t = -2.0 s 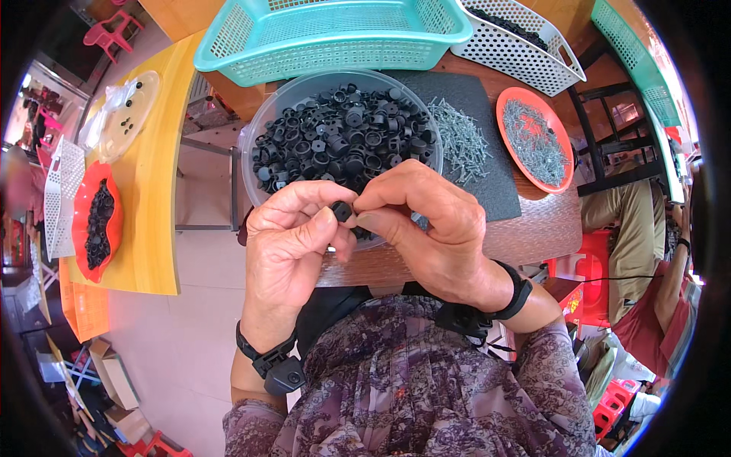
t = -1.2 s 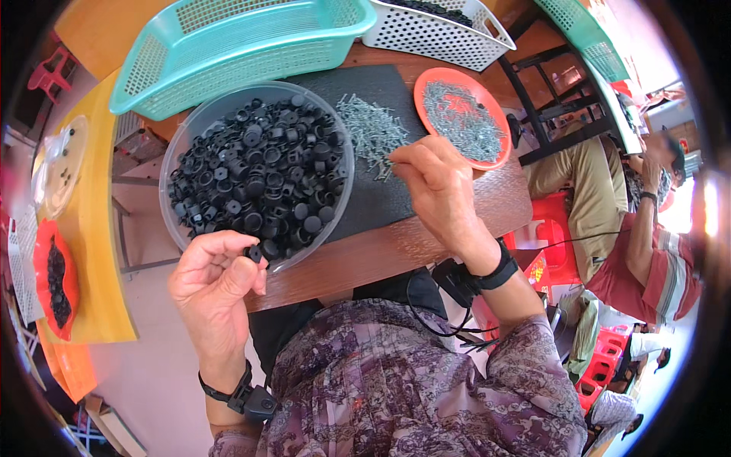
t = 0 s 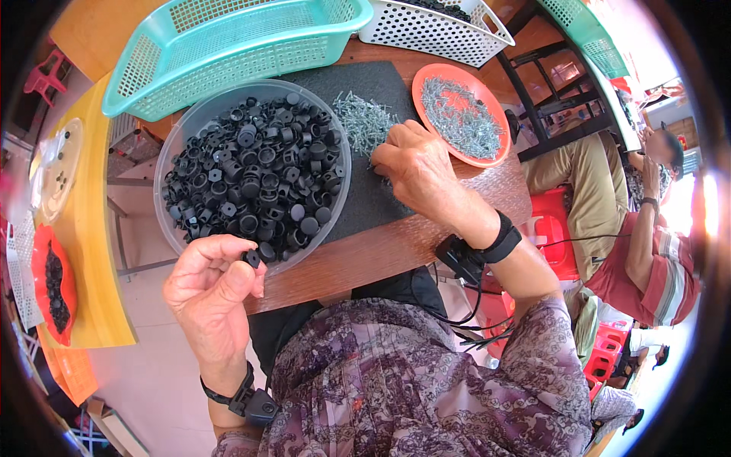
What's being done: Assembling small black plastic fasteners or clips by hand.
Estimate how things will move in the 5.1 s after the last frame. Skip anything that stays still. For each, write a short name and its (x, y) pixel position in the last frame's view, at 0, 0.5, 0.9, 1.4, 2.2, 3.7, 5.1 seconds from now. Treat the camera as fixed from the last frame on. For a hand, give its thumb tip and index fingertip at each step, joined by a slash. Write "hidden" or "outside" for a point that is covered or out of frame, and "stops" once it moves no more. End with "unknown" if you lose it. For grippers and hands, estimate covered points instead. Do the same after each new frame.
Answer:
small black plastic insert with hole: (251, 258) (260, 257) (260, 256) (269, 251) (266, 255) (215, 248) (227, 243)
small metal spring: hidden hidden hidden (276, 243) hidden (224, 243) (237, 238)
left hand: (243, 263)/(239, 244) (254, 262)/(247, 244) (254, 259)/(249, 240) (264, 260)/(258, 236) (274, 264)/(259, 242) (209, 254)/(205, 238) (218, 252)/(220, 233)
right hand: (391, 168)/(388, 167) (384, 168)/(389, 164) (382, 166)/(387, 164) (295, 247)/(293, 229) (276, 244)/(282, 237) (277, 231)/(265, 213) (264, 239)/(247, 217)

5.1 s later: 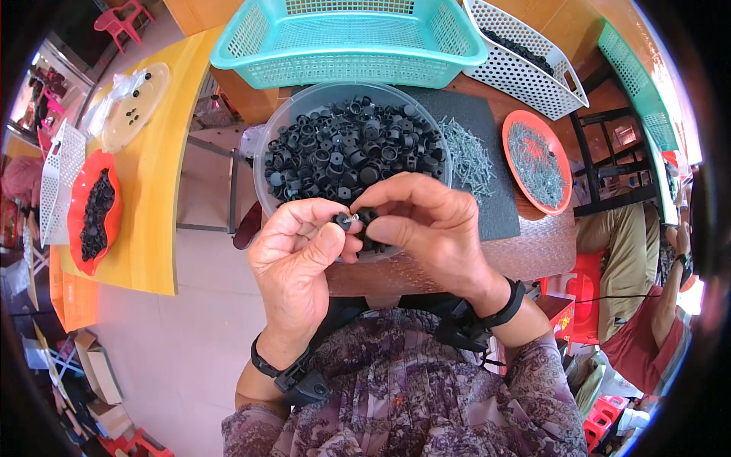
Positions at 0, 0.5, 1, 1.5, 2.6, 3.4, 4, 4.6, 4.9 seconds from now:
small black plastic insert with hole: (343, 221) (354, 224) (357, 224) (363, 226) (373, 231) (376, 235) (381, 234) (393, 233) (394, 237)
round black plastic cap: (365, 216) (377, 216) (374, 218) (376, 219) (377, 230) (379, 235) (385, 234) (396, 233) (398, 237)
left hand: (336, 226)/(334, 210) (359, 234)/(344, 210) (368, 235)/(351, 216) (374, 235)/(357, 216) (382, 247)/(368, 215) (393, 254)/(373, 223) (393, 255)/(380, 219) (409, 252)/(390, 224) (409, 253)/(390, 231)
right hand: (374, 227)/(366, 202) (385, 225)/(375, 195) (386, 227)/(377, 197) (385, 226)/(378, 197) (390, 228)/(385, 214) (393, 231)/(388, 223) (394, 231)/(393, 223) (409, 230)/(406, 221) (408, 235)/(406, 226)

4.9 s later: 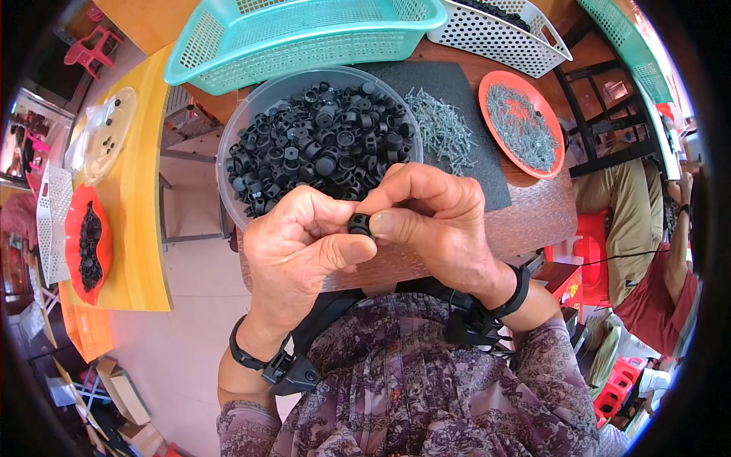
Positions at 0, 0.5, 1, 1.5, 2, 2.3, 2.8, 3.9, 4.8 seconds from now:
clear plastic bowl of black parts: (320, 151) (320, 151) (320, 151) (320, 151) (320, 151) (320, 151) (320, 151) (320, 151) (317, 176)
left hand: (374, 241)/(353, 219) (371, 234)/(349, 216) (376, 393)/(412, 294) unknown
right hand: (374, 221)/(369, 212) (372, 237)/(374, 217) (494, 45)/(493, 36) (560, 213)/(559, 89) (612, 252)/(583, 184) (634, 329)/(627, 282) (643, 261)/(621, 187) (486, 189)/(487, 170) (427, 162)/(429, 141)

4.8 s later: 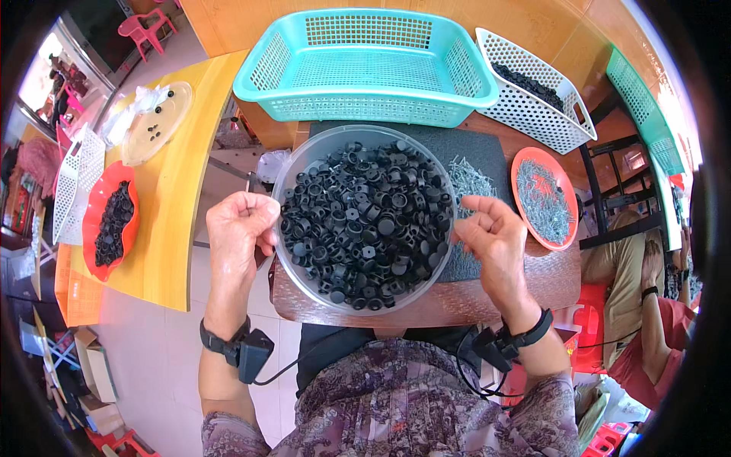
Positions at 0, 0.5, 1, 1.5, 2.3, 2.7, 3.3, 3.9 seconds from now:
left hand: (274, 203)/(272, 208) (292, 255)/(287, 267) (289, 254)/(296, 275) (316, 278)/(317, 300) (299, 246)/(290, 252) (304, 256)/(299, 258) (305, 243)/(304, 247) (301, 224)/(294, 204)
right hand: (460, 223)/(464, 204) (436, 151)/(441, 141) (472, 182)/(473, 179) (464, 185)/(462, 179) (479, 186)/(480, 177) (473, 197)/(472, 188) (470, 198)/(470, 189) (469, 204)/(470, 194)

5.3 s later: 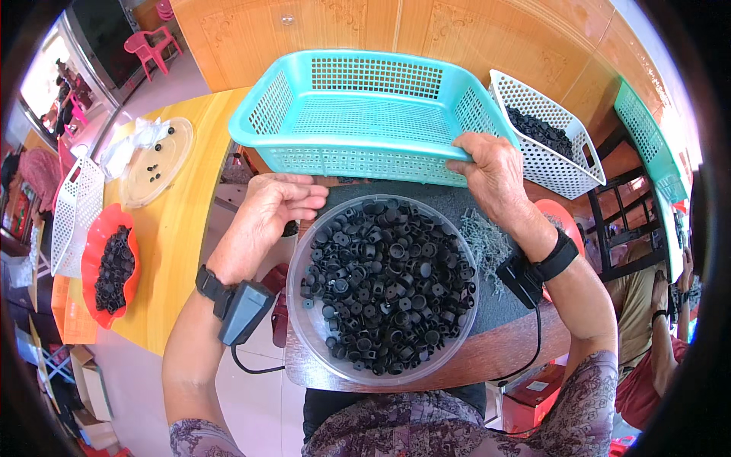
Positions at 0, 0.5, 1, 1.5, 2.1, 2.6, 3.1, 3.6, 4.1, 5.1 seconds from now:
large teal plastic basket: (371, 119) (373, 123) (380, 115) (362, 121) (340, 118) (358, 114) (358, 109) (356, 116) (366, 142) (347, 144)
left hand: (307, 188)/(313, 178) (280, 203)/(285, 179) (284, 188)/(291, 169) (256, 204)/(265, 177) (227, 195)/(242, 168) (251, 186)/(265, 151) (334, 196)/(346, 173) (375, 176)/(375, 152) (372, 163)/(369, 140) (386, 201)/(398, 192)
right hand: (453, 163)/(459, 152) (455, 174)/(459, 174) (462, 175)/(462, 175) (439, 179)/(441, 173) (405, 175)/(404, 167) (430, 161)/(436, 153) (439, 153)/(447, 138) (451, 141)/(454, 123) (458, 125)/(459, 116) (450, 147)/(450, 134)

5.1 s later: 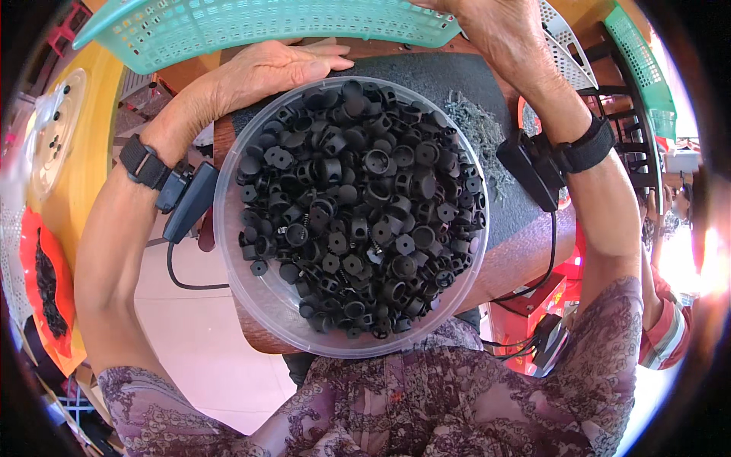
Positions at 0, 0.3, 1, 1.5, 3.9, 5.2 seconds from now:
large teal plastic basket: (268, 23) (274, 15) (221, 14) outside outside outside
left hand: (328, 77)/(345, 69) (332, 62)/(343, 43) (284, 79)/(293, 49) (233, 14)/outside (268, 1)/outside (256, 97)/(252, 74)
right hand: outside outside outside outside (308, 75)/(310, 80) (375, 11)/(399, 9)

